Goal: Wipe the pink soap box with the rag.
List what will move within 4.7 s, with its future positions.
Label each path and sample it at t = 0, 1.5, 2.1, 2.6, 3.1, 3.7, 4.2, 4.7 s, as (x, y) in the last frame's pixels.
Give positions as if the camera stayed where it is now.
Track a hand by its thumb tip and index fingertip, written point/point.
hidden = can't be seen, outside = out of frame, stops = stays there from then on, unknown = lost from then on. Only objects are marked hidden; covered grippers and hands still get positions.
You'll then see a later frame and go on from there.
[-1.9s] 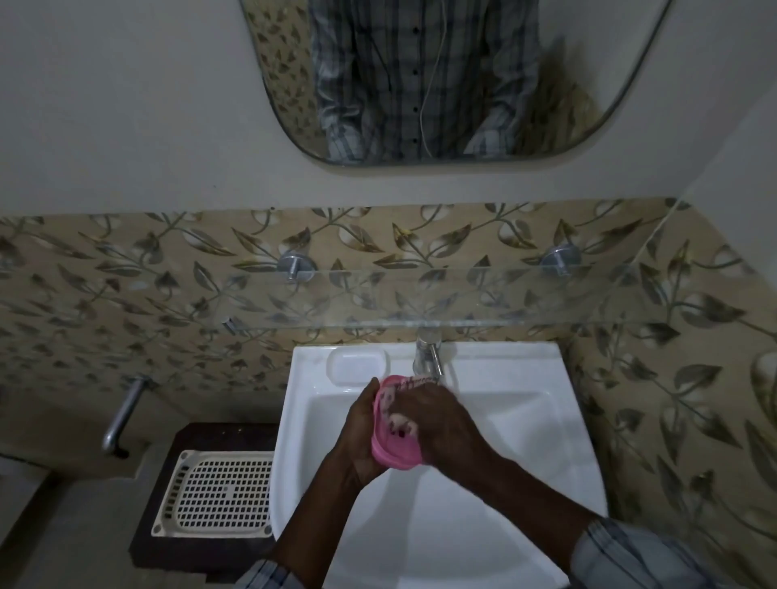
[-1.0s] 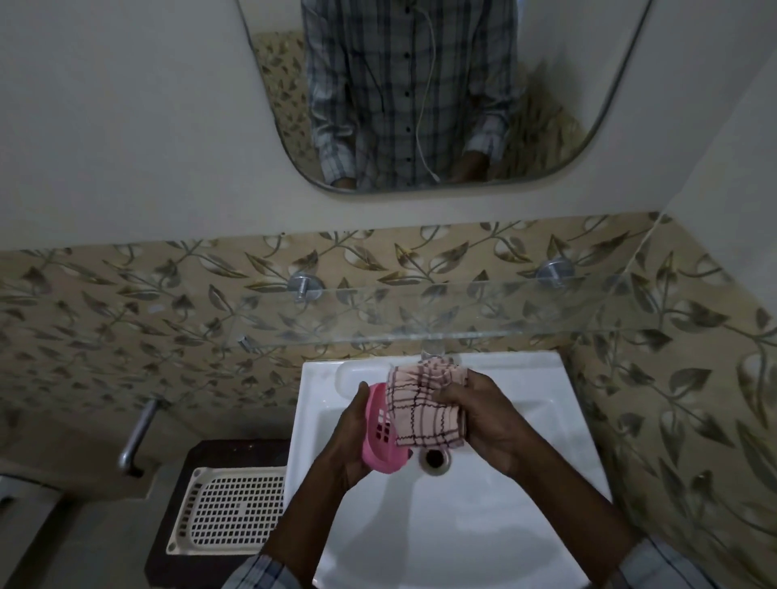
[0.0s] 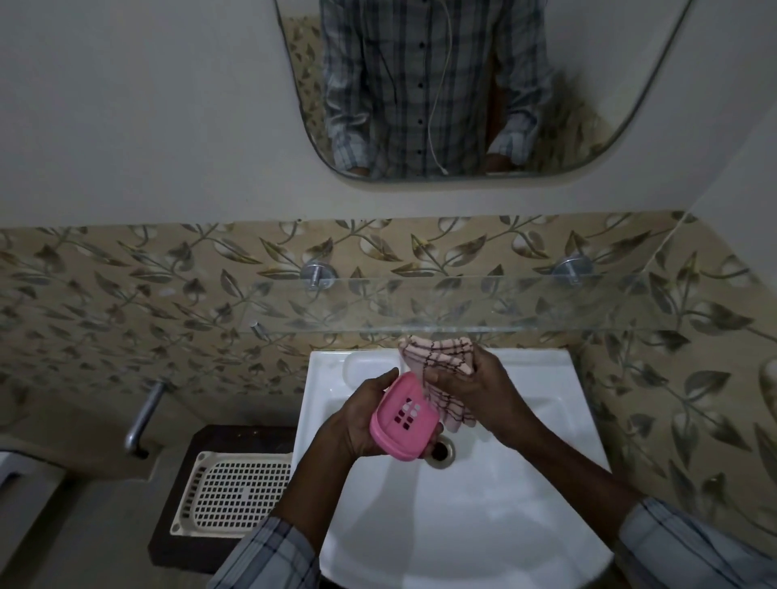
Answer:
pink soap box base: (406, 417) (413, 418) (408, 423) (398, 423) (394, 417) (407, 410) (406, 383) (418, 411)
pink checked rag: (442, 376) (454, 439) (431, 402) (466, 368) (415, 433) (422, 440) (430, 416) (451, 421)
left hand: (406, 372)/(438, 407) (398, 373)/(436, 393) (408, 375)/(444, 400) (392, 376)/(427, 414) (398, 375)/(432, 406) (391, 371)/(426, 396) (398, 371)/(424, 380) (390, 375)/(400, 375)
right hand: (429, 376)/(432, 357) (449, 411)/(447, 421) (446, 425)/(428, 412) (477, 364)/(469, 346) (436, 439)/(408, 433) (417, 436)/(402, 431) (426, 397)/(413, 391) (418, 393)/(430, 385)

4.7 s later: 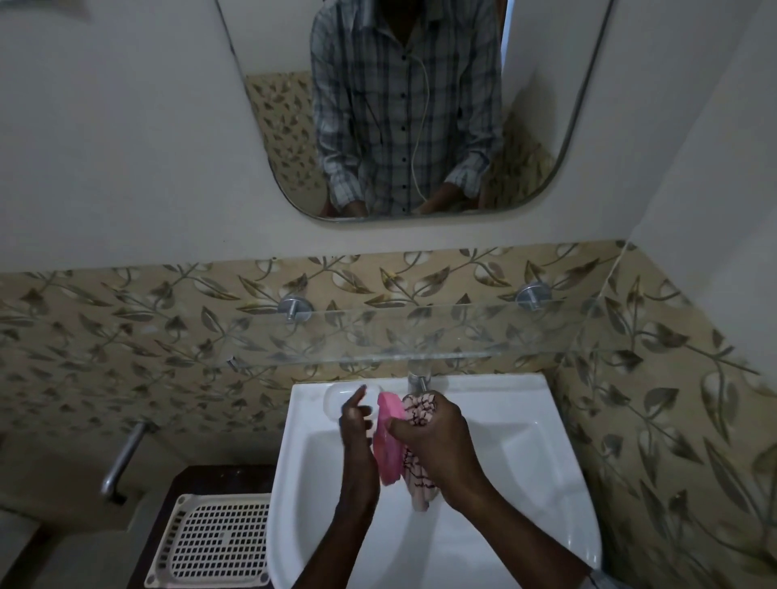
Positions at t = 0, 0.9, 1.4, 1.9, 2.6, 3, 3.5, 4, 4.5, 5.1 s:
pink soap box base: (387, 437) (379, 417) (368, 434) (383, 426) (393, 443) (383, 427) (377, 424) (386, 424) (398, 439) (375, 424)
pink checked rag: (419, 446) (394, 448) (425, 421) (426, 434) (406, 401) (412, 415) (399, 388) (418, 402) (407, 395) (407, 481)
left hand: (361, 403)/(374, 403) (378, 426)/(400, 419) (350, 415)/(383, 420) (364, 406)/(388, 406) (393, 432)/(401, 431) (391, 429)/(390, 418) (390, 423)/(392, 417) (392, 423)/(394, 410) (388, 402)/(398, 405) (367, 417)/(358, 412)
right hand: (386, 420)/(399, 411) (394, 426)/(386, 414) (422, 418)/(410, 402) (439, 412)/(435, 416) (411, 420)/(387, 387) (405, 419)/(399, 387) (418, 417)/(397, 385) (417, 412)/(413, 379) (415, 412)/(403, 382) (404, 463)/(393, 472)

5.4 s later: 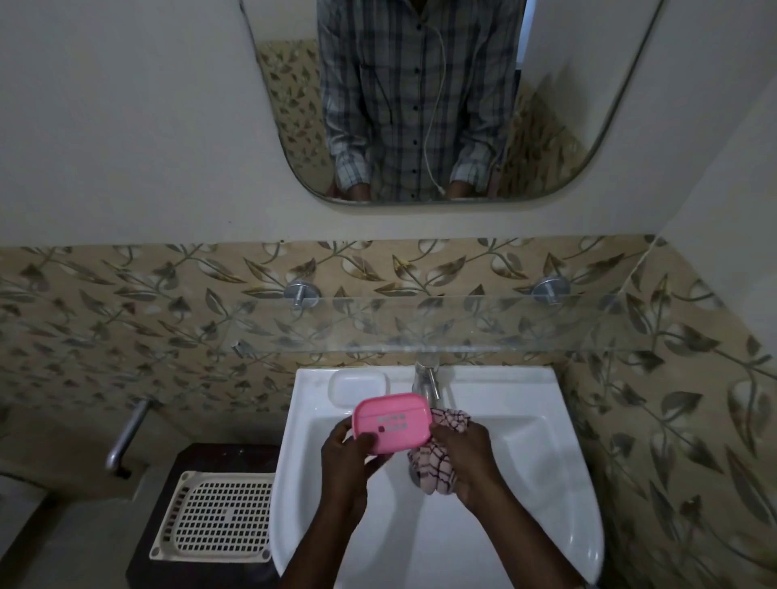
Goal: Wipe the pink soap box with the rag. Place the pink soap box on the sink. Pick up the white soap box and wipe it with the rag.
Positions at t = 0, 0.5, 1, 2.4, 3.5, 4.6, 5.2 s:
pink soap box base: (392, 423) (498, 394) (495, 383) (478, 391) stops
pink checked rag: (437, 452) (494, 457) (509, 439) (483, 410) (480, 437) (411, 467) (411, 437)
white soap box lid: (358, 387) (358, 387) (358, 387) (360, 387) hidden (392, 458) (381, 432)
left hand: (375, 443)/(365, 418) (477, 416)/(474, 402) (480, 395)/(475, 397) (350, 412)/(340, 364) (364, 474)/(395, 430) (385, 407)/(409, 434) (391, 424)/(393, 400)
right hand: (430, 428)/(425, 423) (493, 439)/(487, 433) (510, 439)/(499, 431) (482, 406)/(466, 398) (479, 437)/(469, 426) (419, 470)/(407, 473) (393, 418)/(389, 417)

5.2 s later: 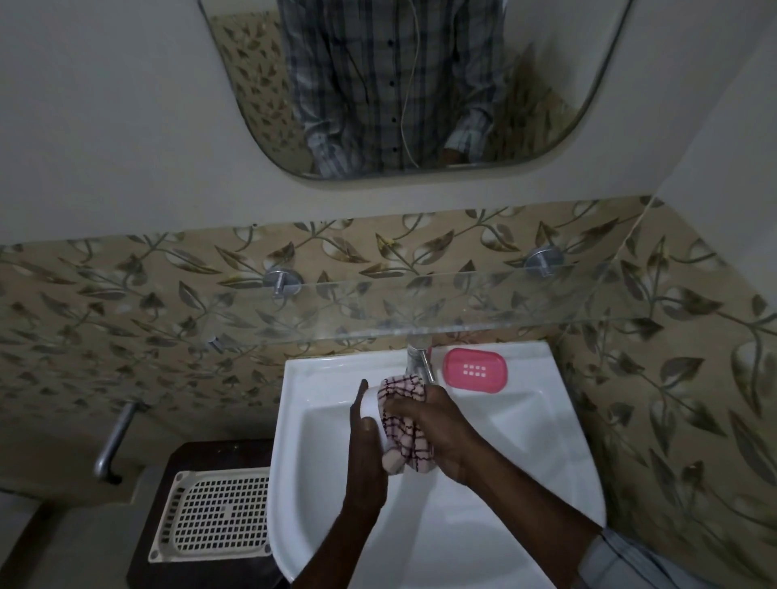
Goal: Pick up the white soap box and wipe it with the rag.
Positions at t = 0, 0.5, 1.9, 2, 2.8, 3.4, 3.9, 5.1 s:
pink checked rag: (407, 423) (406, 441) (428, 373) (396, 414) (463, 398) (413, 400) (423, 412) (417, 415)
white soap box lid: (375, 419) (412, 410) (394, 417) (388, 421) (388, 430) (399, 433) (397, 379) (381, 383)
left hand: (385, 411)/(386, 386) (396, 378)/(417, 399) (368, 393)/(400, 395) (369, 390)/(408, 395) (396, 443)/(401, 422) (386, 421)/(391, 429) (378, 372)/(379, 366) (347, 371)/(353, 358)
right hand: (386, 405)/(382, 404) (409, 450)/(392, 430) (432, 398)/(414, 370) (417, 441)/(392, 420) (453, 381)/(446, 365) (414, 406)/(397, 377) (412, 386)/(419, 365) (419, 395)/(417, 399)

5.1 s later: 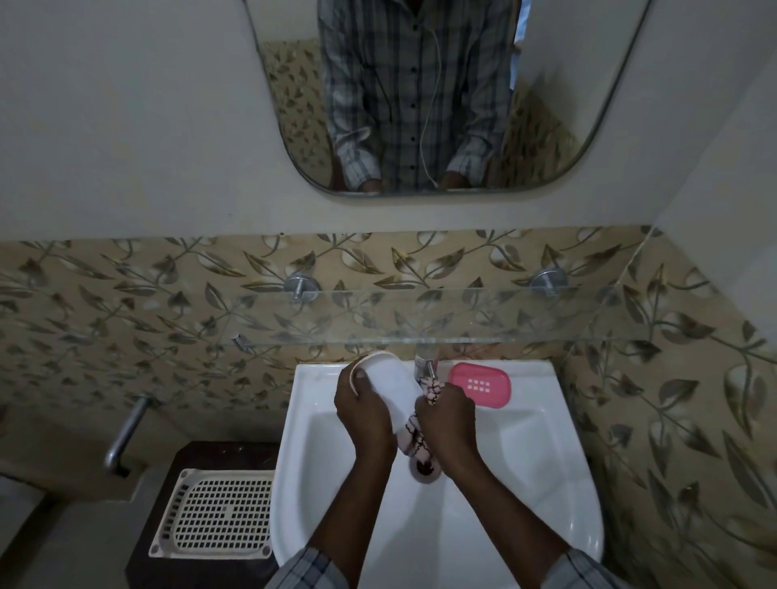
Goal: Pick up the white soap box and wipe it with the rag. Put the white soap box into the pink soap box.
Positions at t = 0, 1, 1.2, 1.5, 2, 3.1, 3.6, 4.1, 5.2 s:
pink soap box base: (480, 385) (480, 385) (480, 385) (480, 385) (480, 385) (480, 385) (480, 385) (480, 385) (499, 408)
pink checked rag: (421, 421) (395, 426) (401, 405) (383, 408) (404, 459) (397, 427) (368, 391) stops
white soap box lid: (388, 389) (392, 442) (392, 434) (382, 423) (368, 408) (344, 419) (324, 426) (371, 415) (386, 432)
left hand: (357, 375)/(363, 364) (372, 396)/(407, 394) (368, 396)/(403, 399) (396, 407)/(406, 387) (329, 388)/(354, 385) (340, 402)/(351, 394) (316, 408)/(335, 398) (359, 396)/(375, 387) (376, 415)/(393, 414)
right hand: (424, 402)/(422, 406) (384, 435)/(392, 389) (384, 426)/(402, 388) (371, 418)/(370, 382) (398, 405)/(388, 424) (401, 413)/(399, 402) (355, 413)/(368, 373) (427, 395)/(426, 392) (502, 407)/(507, 394)

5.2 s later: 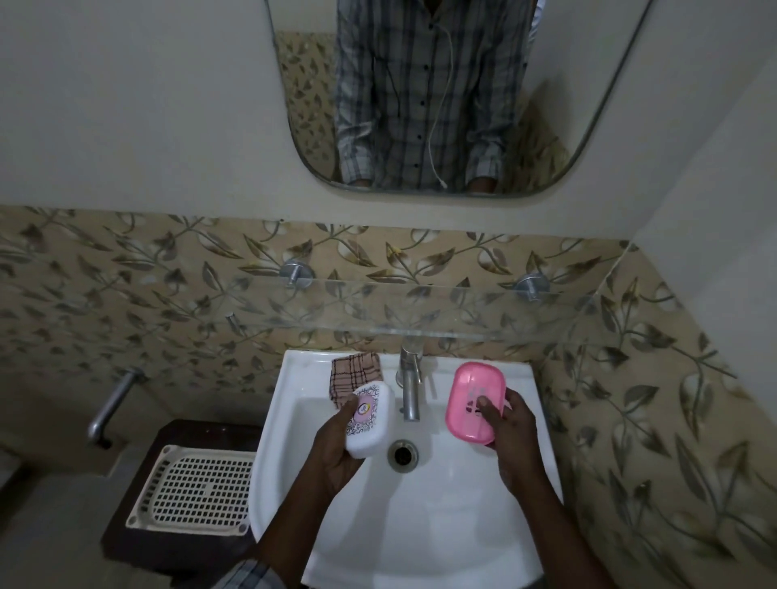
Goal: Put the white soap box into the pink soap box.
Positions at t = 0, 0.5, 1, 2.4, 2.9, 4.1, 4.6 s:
pink soap box base: (476, 403) (418, 417) (410, 421) (414, 410) (415, 408) (409, 403) (428, 315)
white soap box lid: (367, 418) (396, 429) (385, 419) (400, 405) (397, 404) (407, 387) (427, 292)
left hand: (358, 401)/(375, 402) (387, 408)/(403, 411) (377, 404)/(390, 406) (408, 380)/(404, 369) (406, 382)/(401, 370) (383, 390)/(386, 387) (396, 296)/(394, 282)
right hand: (478, 402)/(484, 390) (429, 414)/(415, 408) (430, 391)/(404, 403) (414, 380)/(407, 388) (416, 380)/(407, 387) (424, 406)/(440, 390) (464, 290)/(465, 278)

